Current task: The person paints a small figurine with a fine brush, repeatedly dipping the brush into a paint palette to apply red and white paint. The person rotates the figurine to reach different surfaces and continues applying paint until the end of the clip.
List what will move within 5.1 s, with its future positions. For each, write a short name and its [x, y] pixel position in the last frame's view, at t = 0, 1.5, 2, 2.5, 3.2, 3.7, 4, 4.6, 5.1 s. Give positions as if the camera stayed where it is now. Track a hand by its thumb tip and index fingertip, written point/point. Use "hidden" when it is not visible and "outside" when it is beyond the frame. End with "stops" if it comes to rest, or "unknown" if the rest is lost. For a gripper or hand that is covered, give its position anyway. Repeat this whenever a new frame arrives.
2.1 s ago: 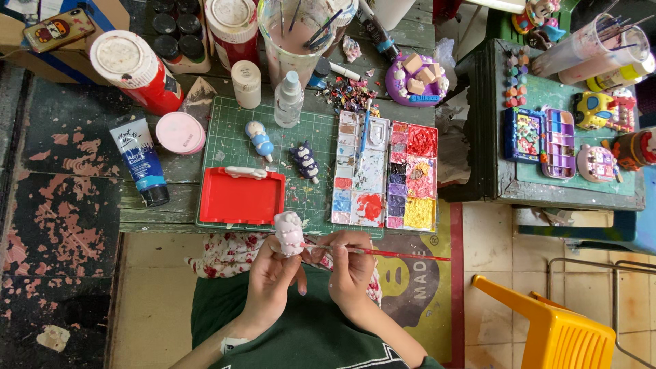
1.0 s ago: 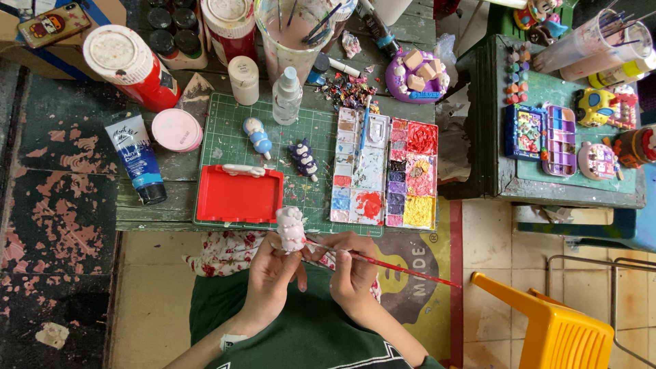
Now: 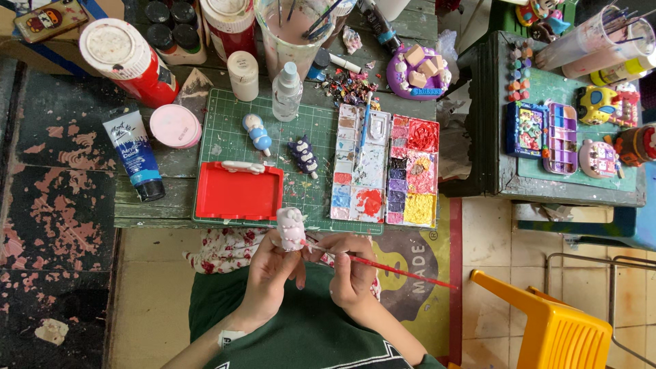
red-handled fine paintbrush: [382, 266] [381, 261] [383, 263] [386, 256] [382, 249] stops
right hand: [341, 253]/[337, 252] [341, 250]/[335, 247] [348, 251]/[345, 247] [352, 243]/[349, 239] [348, 242]/[344, 239] [347, 245]/[343, 241] [348, 246]/[345, 243] [344, 246]/[340, 241] [343, 245]/[339, 241]

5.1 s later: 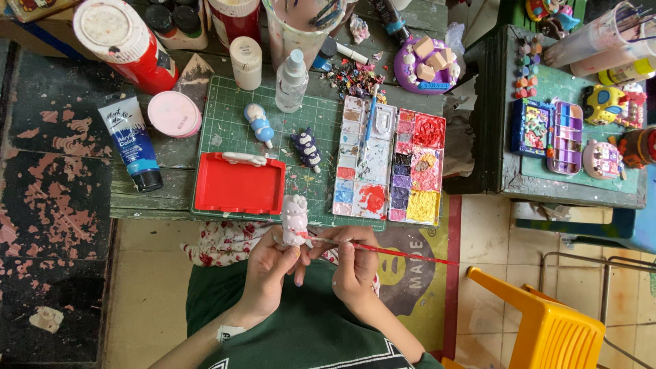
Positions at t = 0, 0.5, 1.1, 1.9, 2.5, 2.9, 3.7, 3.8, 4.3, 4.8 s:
pale pink figurine: [295, 220] [296, 221] [300, 229] [302, 236] [300, 236] [296, 235] [289, 233] [288, 233] [289, 251] [309, 240]
red-handled fine paintbrush: [381, 250] [383, 250] [393, 244] [374, 236] [373, 236] [368, 239] [351, 239] [351, 240] [378, 258] [400, 238]
left hand: [293, 249]/[295, 249] [294, 250]/[295, 249] [277, 252]/[269, 254] [271, 242]/[267, 249] [299, 266]/[289, 209] [303, 253]/[290, 221] [306, 247]/[258, 208] [306, 245]/[259, 207] [303, 270]/[271, 210] [322, 259]/[283, 204]
right hand: [344, 242]/[340, 237] [349, 240]/[345, 237] [368, 206]/[361, 201] [331, 230]/[334, 212] [329, 231]/[336, 211] [325, 232]/[332, 216] [316, 237]/[318, 216] [315, 239]/[318, 216] [354, 229]/[344, 220] [362, 235]/[358, 232]

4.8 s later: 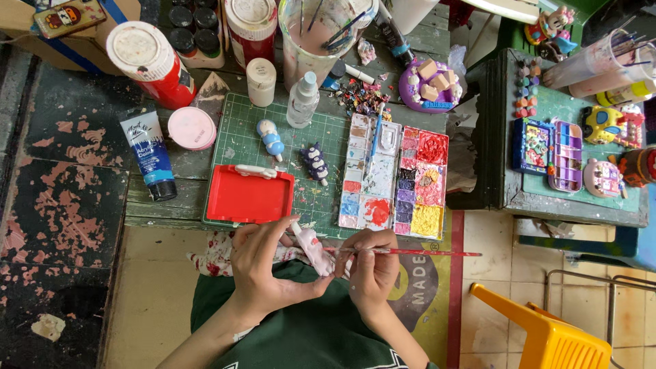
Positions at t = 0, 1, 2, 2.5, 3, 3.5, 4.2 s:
red-handled fine paintbrush: [403, 252] [413, 261] [409, 278] [408, 276] [408, 274] [411, 293] [412, 295]
left hand: [328, 271]/[292, 218] [332, 276]/[299, 227] [327, 277]/[298, 229] [328, 275]/[300, 227] [328, 274]/[299, 226] [326, 275]/[299, 230] [326, 276]/[300, 232]
right hand: [367, 248]/[363, 245] [371, 256]/[363, 251] [365, 263]/[364, 254] [364, 259]/[362, 251] [364, 256]/[362, 248] [362, 271]/[362, 261] [364, 271]/[365, 261]

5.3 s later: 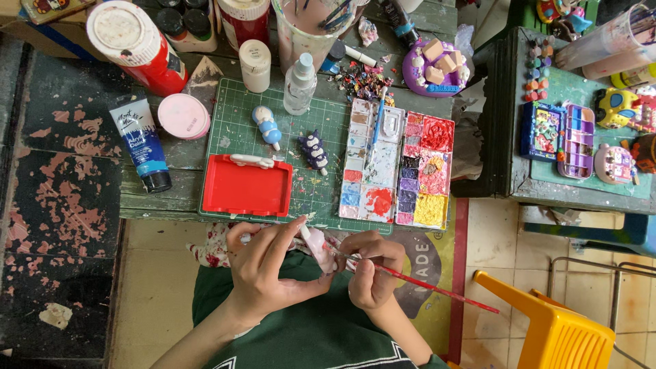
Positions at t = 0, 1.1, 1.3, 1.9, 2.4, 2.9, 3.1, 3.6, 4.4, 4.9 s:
pale pink figurine: [320, 250] [321, 268] [320, 269] [318, 268] [317, 267] [317, 267] [317, 267] [315, 258] stops
left hand: [328, 269]/[300, 220] [326, 297]/[313, 222] [326, 300]/[311, 224] [326, 297]/[310, 223] [325, 298]/[308, 222] [325, 297]/[308, 223] [325, 296]/[309, 222] [329, 279]/[299, 218] stops

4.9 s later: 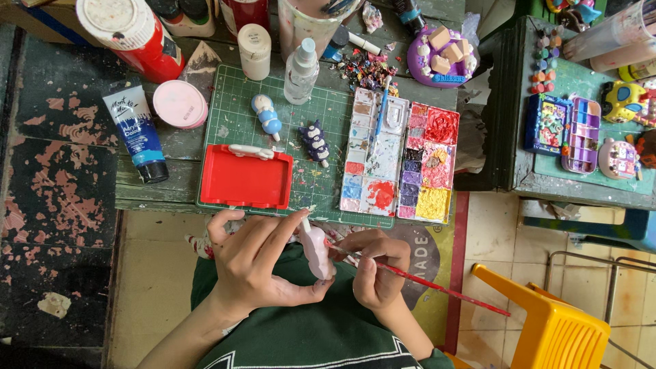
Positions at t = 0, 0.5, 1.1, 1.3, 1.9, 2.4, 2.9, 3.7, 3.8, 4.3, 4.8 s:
pale pink figurine: [317, 252] [302, 255] [291, 256] [292, 257] [291, 255] [293, 253] [293, 253] [295, 254] stops
red-handled fine paintbrush: [418, 280] [419, 253] [423, 253] [419, 253] [418, 267] [417, 270] [417, 268] [418, 274] [418, 276] [419, 278] [418, 282]
left hand: [331, 275]/[301, 211] [303, 281]/[312, 215] [259, 266]/[320, 240] [258, 266]/[321, 242] [260, 262]/[320, 245] [262, 259]/[321, 238] [263, 261]/[320, 237] [267, 264]/[321, 237] [266, 268]/[321, 238] [274, 270]/[321, 236] [276, 275]/[322, 237]
right hand: [366, 258]/[371, 246] [382, 240]/[383, 234] [353, 254]/[355, 248] [349, 253]/[350, 248] [350, 260]/[348, 255] [346, 257]/[349, 253] [343, 255]/[346, 249] stops

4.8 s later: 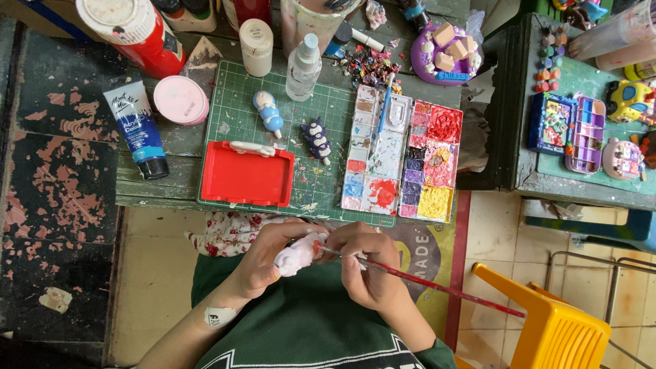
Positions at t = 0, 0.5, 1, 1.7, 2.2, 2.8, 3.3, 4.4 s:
left hand: [276, 272]/[323, 234] [275, 269]/[324, 235] [268, 265]/[323, 236] [268, 264]/[322, 236] [270, 261]/[324, 234] stops

